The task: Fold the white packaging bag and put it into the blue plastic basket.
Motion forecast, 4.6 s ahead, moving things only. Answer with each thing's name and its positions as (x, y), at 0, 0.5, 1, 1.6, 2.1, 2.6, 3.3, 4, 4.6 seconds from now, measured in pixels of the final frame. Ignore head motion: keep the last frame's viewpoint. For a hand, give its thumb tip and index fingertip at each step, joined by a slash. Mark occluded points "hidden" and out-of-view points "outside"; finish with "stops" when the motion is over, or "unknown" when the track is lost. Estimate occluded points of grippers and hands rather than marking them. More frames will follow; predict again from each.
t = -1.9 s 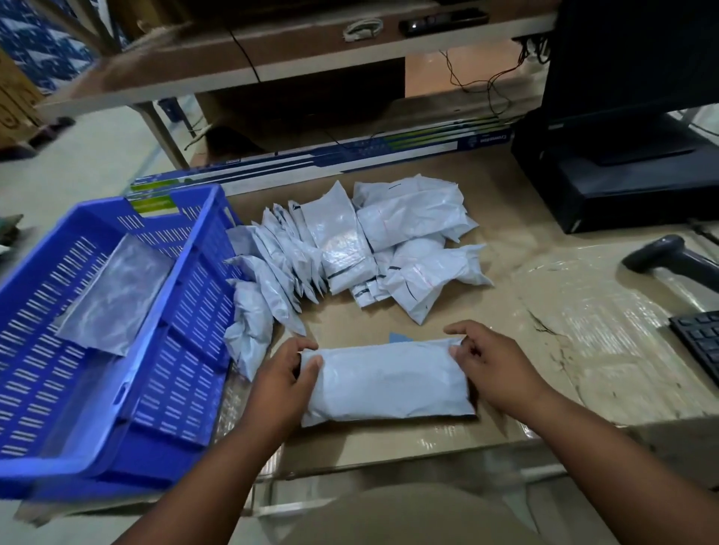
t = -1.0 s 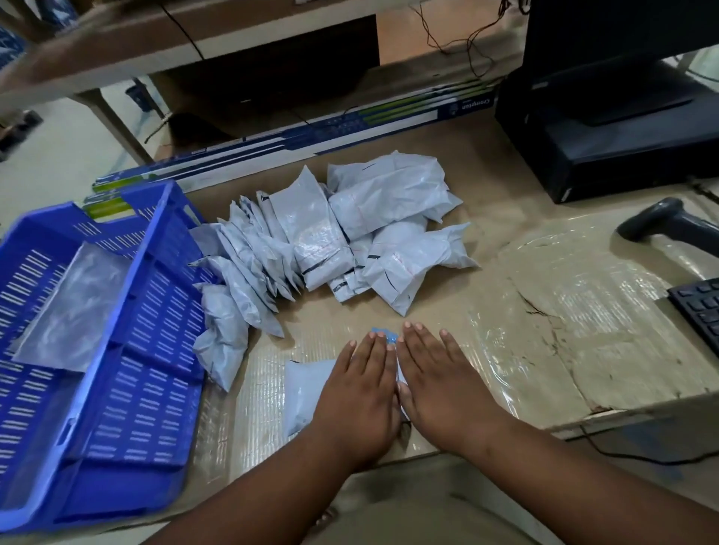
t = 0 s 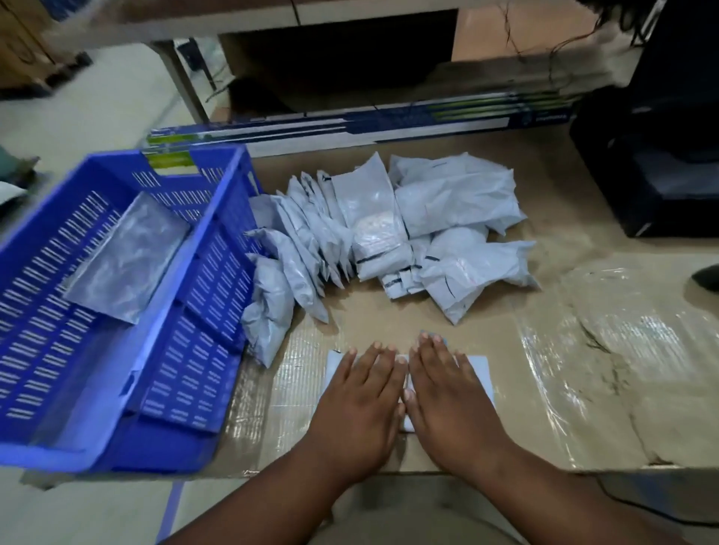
white packaging bag: (408, 390) (405, 394) (377, 386) (402, 364) (423, 363) (410, 360) (422, 369) (419, 380) (432, 384)
left hand: (396, 400)/(398, 361) (391, 398)/(394, 357) (350, 384)/(346, 342) (363, 399)/(347, 346) (373, 413)/(366, 345) (410, 411)/(396, 334) (458, 416)/(447, 344) (417, 390)/(414, 347) (415, 390)/(420, 347)
right hand: (411, 389)/(418, 351) (410, 390)/(419, 348) (374, 398)/(374, 354) (405, 379)/(400, 338) (376, 419)/(369, 358) (403, 408)/(402, 342) (445, 407)/(434, 344) (411, 397)/(425, 342) (413, 385)/(406, 340)

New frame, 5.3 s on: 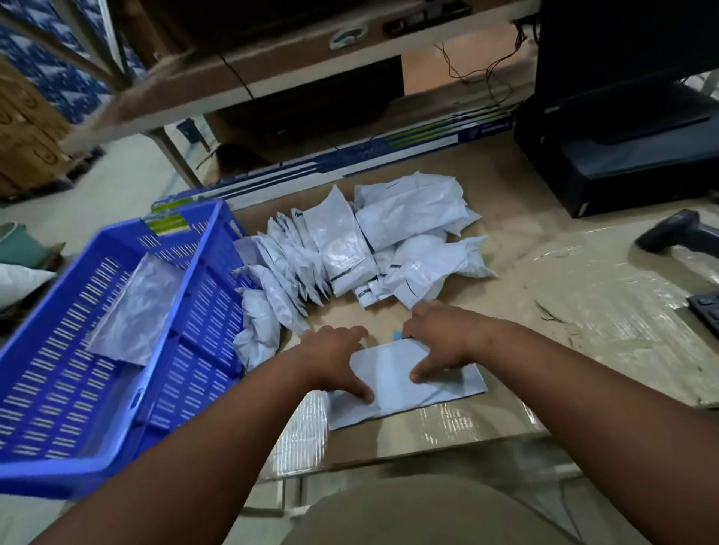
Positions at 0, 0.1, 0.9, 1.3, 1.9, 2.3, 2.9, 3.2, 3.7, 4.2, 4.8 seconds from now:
white packaging bag: (402, 379) (401, 378) (137, 271) (105, 306) (132, 308) (127, 319) stops
white packaging bag: (338, 234) (338, 234) (338, 234) (338, 234) (338, 234) (338, 234) (338, 234) (338, 234) (336, 231) (327, 221) (389, 359)
left hand: (373, 397)/(366, 336) (372, 392)/(355, 359) (127, 287)/(101, 290) (91, 321)/(67, 321) (103, 329)/(112, 328) (95, 345)/(102, 341) (98, 284)/(92, 284) (177, 242)/(175, 237) (312, 259)/(302, 258) (313, 271)/(307, 269) (353, 326)/(341, 347)
right hand: (413, 380)/(410, 340) (418, 374)/(418, 344) (170, 210)/(162, 212) (130, 247)/(129, 250) (158, 272)/(155, 273) (150, 278)/(145, 276) (127, 262)/(119, 254) (202, 228)/(199, 218) (344, 248)/(355, 224) (332, 253)/(352, 234) (440, 379)/(416, 351)

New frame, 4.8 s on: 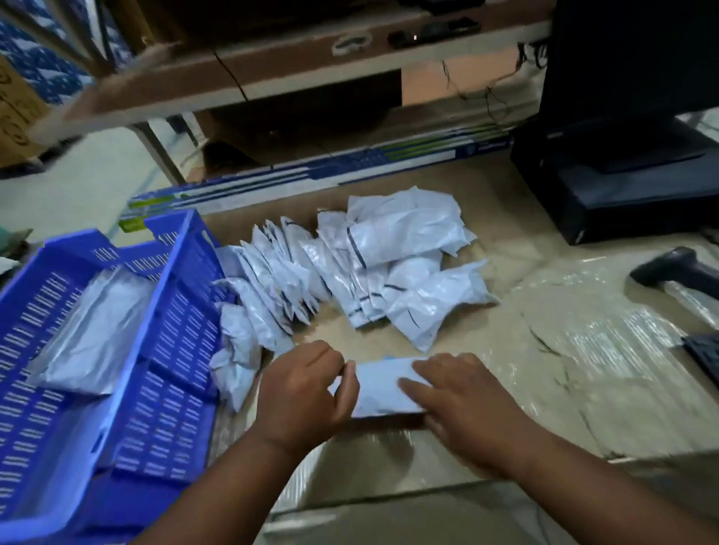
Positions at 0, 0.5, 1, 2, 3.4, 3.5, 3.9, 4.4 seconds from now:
white packaging bag: (380, 388) (405, 415) (393, 420) (406, 414) (406, 406) (403, 408) stops
left hand: (345, 357)/(331, 379) (394, 408)/(393, 391) (427, 422)/(421, 371) (384, 410)/(374, 374) (371, 453)/(357, 400) (387, 453)/(369, 398) (403, 460)/(375, 397) (424, 419)/(417, 370)
right hand: (434, 413)/(410, 382) (433, 407)/(433, 368) (428, 410)/(430, 367) (385, 413)/(398, 372) (376, 457)/(363, 411) (393, 440)/(370, 398) (437, 437)/(416, 386) (440, 407)/(422, 384)

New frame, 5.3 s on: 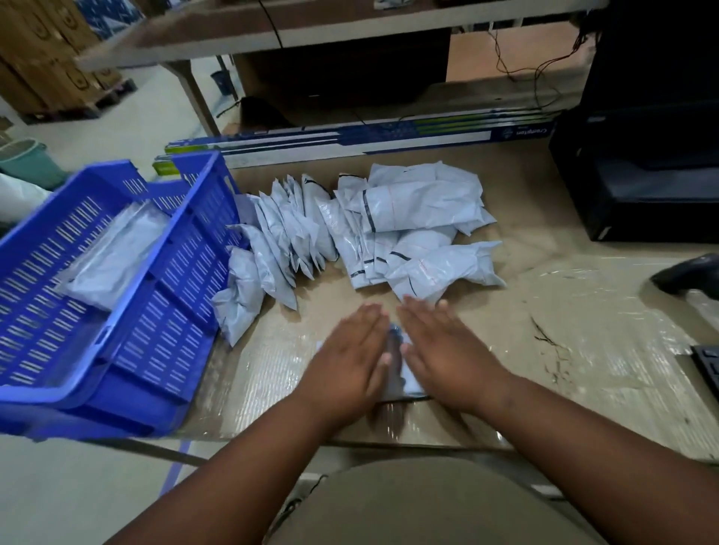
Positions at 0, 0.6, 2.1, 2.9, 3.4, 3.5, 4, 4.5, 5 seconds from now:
white packaging bag: (392, 371) (393, 367) (143, 257) (142, 257) (118, 252) stops
white packaging bag: (442, 271) (442, 271) (442, 271) (442, 271) (442, 271) (442, 271) (433, 271) (424, 294) (372, 330)
left hand: (383, 354)/(381, 314) (374, 343)/(364, 294) (120, 235)/(119, 220) (129, 226)/(119, 201) (172, 162)/(159, 165) (214, 164)/(202, 168) (426, 264)/(412, 245) (428, 303)/(411, 281) (326, 339)/(332, 336)
right hand: (406, 342)/(402, 305) (418, 372)/(417, 336) (111, 223)/(120, 227) (119, 220)/(127, 226) (184, 189)/(196, 200) (236, 195)/(239, 203) (447, 280)/(442, 265) (445, 299)/(461, 287) (423, 340)/(405, 319)

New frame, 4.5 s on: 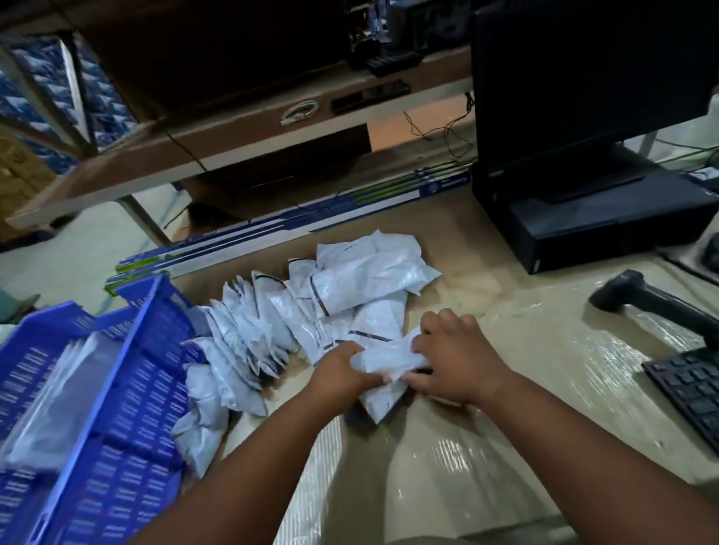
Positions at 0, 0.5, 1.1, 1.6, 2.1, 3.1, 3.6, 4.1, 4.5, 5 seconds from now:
white packaging bag: (390, 365) (346, 418) (343, 463) (364, 464) (352, 469) (363, 459) (358, 466) (365, 465) (364, 447) (356, 464)
left hand: (391, 380)/(371, 360) (296, 448)/(300, 445) (257, 529)/(263, 515) (315, 469)/(318, 456) (374, 471)/(369, 418) (354, 465)/(356, 415) (352, 470)/(350, 425) (345, 468)/(342, 418) (343, 478)/(342, 426) (336, 479)/(320, 424)
right hand: (404, 375)/(418, 355) (394, 422)/(372, 403) (362, 478)/(359, 433) (368, 450)/(383, 407) (379, 453)/(389, 410) (364, 442)/(369, 404) (365, 450)/(378, 410) (359, 448)/(370, 406) (355, 468)/(359, 431) (348, 463)/(352, 427)

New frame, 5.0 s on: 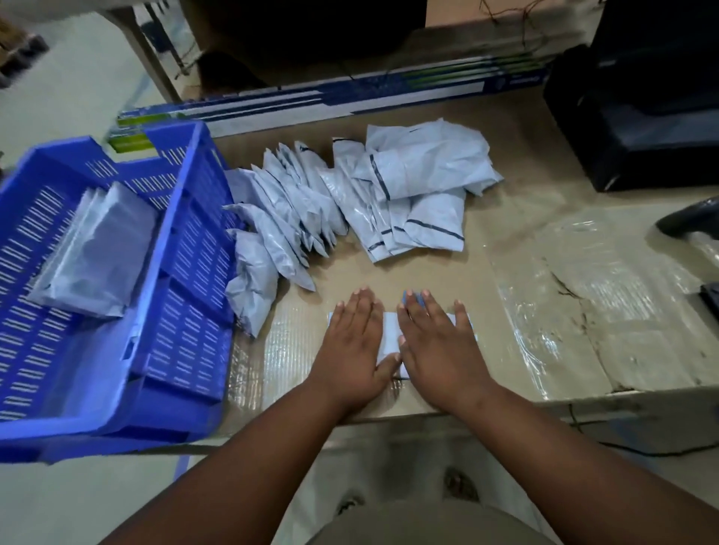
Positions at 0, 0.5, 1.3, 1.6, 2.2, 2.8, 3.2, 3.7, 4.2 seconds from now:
white packaging bag: (397, 345) (406, 337) (402, 341) (409, 340) (412, 337) (396, 340) (405, 342) (398, 340) (413, 339)
left hand: (393, 351)/(375, 304) (370, 392)/(360, 335) (422, 390)/(408, 323) (422, 395)/(408, 324) (401, 339)/(396, 299) (359, 351)/(346, 309) (393, 337)/(392, 301) (366, 355)/(347, 305) (392, 347)/(385, 294)
right hand: (406, 339)/(405, 310) (379, 372)/(370, 323) (419, 358)/(410, 315) (424, 369)/(423, 312) (426, 324)/(418, 290) (435, 345)/(439, 300) (410, 327)/(400, 292) (442, 338)/(444, 291) (452, 325)/(441, 286)

